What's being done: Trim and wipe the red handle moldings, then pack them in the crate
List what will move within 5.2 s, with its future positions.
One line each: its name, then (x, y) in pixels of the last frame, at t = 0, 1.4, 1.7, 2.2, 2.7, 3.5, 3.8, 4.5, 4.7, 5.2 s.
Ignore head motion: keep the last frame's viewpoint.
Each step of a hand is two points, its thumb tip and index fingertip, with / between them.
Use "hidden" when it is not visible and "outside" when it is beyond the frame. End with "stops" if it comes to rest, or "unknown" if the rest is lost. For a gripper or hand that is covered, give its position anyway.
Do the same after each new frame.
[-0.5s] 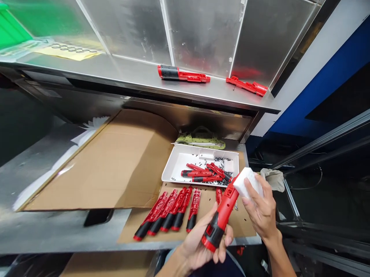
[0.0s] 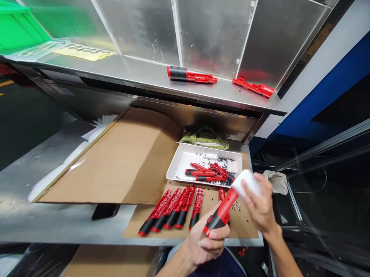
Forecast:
white sponge block: (246, 185) (235, 197) (247, 184) (276, 186) (254, 185) (259, 182) (273, 193) (247, 217) (245, 218) (253, 217)
red and black handle molding: (223, 211) (225, 212) (228, 208) (228, 209) (225, 211) (228, 219) (220, 212) (219, 218) (218, 217) (221, 219)
left hand: (223, 206)/(214, 234) (216, 197)/(232, 232) (218, 199)/(229, 239) (223, 203)/(228, 225) (222, 204)/(231, 229) (222, 208)/(230, 240) (216, 208)/(217, 230) (213, 207)/(227, 232) (214, 208)/(227, 236) (217, 207)/(207, 252)
right hand: (243, 203)/(237, 189) (238, 206)/(230, 192) (241, 200)/(238, 185) (277, 190)/(279, 175) (252, 196)/(249, 180) (257, 188)/(253, 175) (264, 199)/(272, 180) (256, 222)/(242, 199) (256, 226)/(243, 203) (261, 228)/(244, 207)

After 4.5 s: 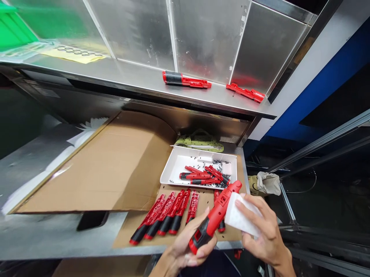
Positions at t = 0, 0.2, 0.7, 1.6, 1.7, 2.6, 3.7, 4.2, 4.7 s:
white sponge block: (242, 215) (240, 215) (247, 214) (267, 207) (255, 223) (236, 274) (236, 275) (226, 270) (255, 217)
red and black handle molding: (215, 218) (214, 218) (218, 218) (209, 225) (203, 254) outside outside outside (203, 240)
left hand: (209, 207)/(223, 230) (210, 208)/(223, 234) (213, 206)/(204, 251) (204, 217)/(197, 255) (199, 240)/outside (201, 269)/outside (198, 268)/outside (199, 271)/outside (203, 235)/(209, 227)
right hand: (250, 219)/(237, 197) (251, 222)/(237, 201) (256, 224)/(238, 204) (270, 219)/(260, 196) (257, 235)/(243, 213) outside outside outside (256, 227)/(247, 206)

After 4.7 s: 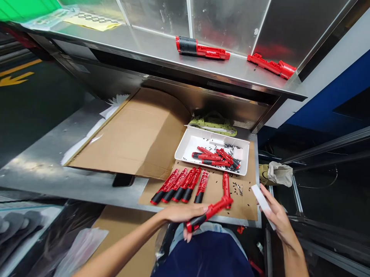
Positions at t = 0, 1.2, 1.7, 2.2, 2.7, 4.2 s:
white sponge block: (262, 202) (236, 205) (252, 186) (245, 182) (244, 189) (254, 190)
red and black handle molding: (226, 188) (226, 184) (228, 208) (225, 205) (220, 211) (223, 204)
left hand: (209, 209)/(216, 203) (221, 198)/(225, 188) (217, 200)/(233, 196) (215, 198)/(225, 190) (217, 196)/(227, 189) (220, 192)/(226, 186)
right hand: (262, 212)/(254, 191) (244, 203)/(229, 198) (242, 202)/(238, 187) (240, 195)/(237, 180) (246, 193)/(244, 178) (249, 189)/(247, 176)

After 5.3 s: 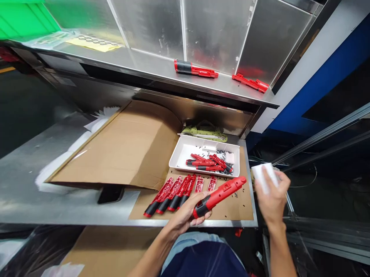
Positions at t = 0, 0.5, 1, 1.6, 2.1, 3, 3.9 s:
white sponge block: (264, 177) (238, 247) (231, 242) (240, 252) (235, 245) (241, 263) (222, 157)
red and black handle molding: (220, 196) (206, 262) (211, 257) (212, 257) (213, 256) (211, 258) (198, 199)
left hand: (210, 189)/(219, 202) (201, 246)/(210, 246) (208, 239)/(213, 245) (213, 232)/(213, 246) (215, 234)/(215, 248) (211, 233)/(208, 250) (185, 203)/(193, 195)
right hand: (256, 183)/(261, 170) (242, 262)/(222, 244) (237, 255)/(219, 249) (241, 256)/(223, 249) (246, 257)/(229, 256) outside/(231, 272) (225, 155)/(222, 153)

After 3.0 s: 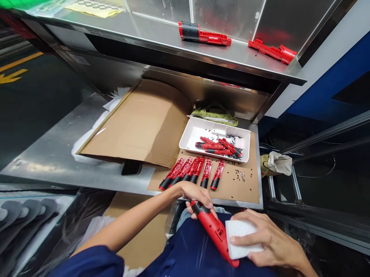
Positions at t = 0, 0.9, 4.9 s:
white sponge block: (243, 239) (231, 141) (237, 142)
red and black handle molding: (215, 231) (205, 178) (224, 174)
left hand: (216, 210)/(213, 224) (192, 181)/(200, 174) unknown
right hand: (251, 258)/(233, 244) (234, 138)/(231, 136) outside

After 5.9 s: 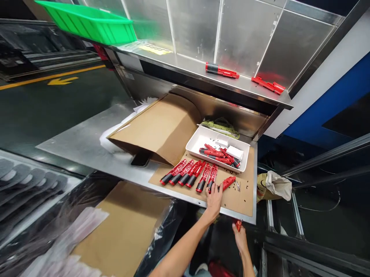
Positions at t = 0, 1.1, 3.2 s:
red and black handle molding: (226, 184) outside (106, 239)
orange-handled trimming tool: (239, 225) outside hidden
left hand: (218, 193)/(223, 183) outside (171, 175)/(169, 173)
right hand: (234, 219)/(234, 220) outside unknown

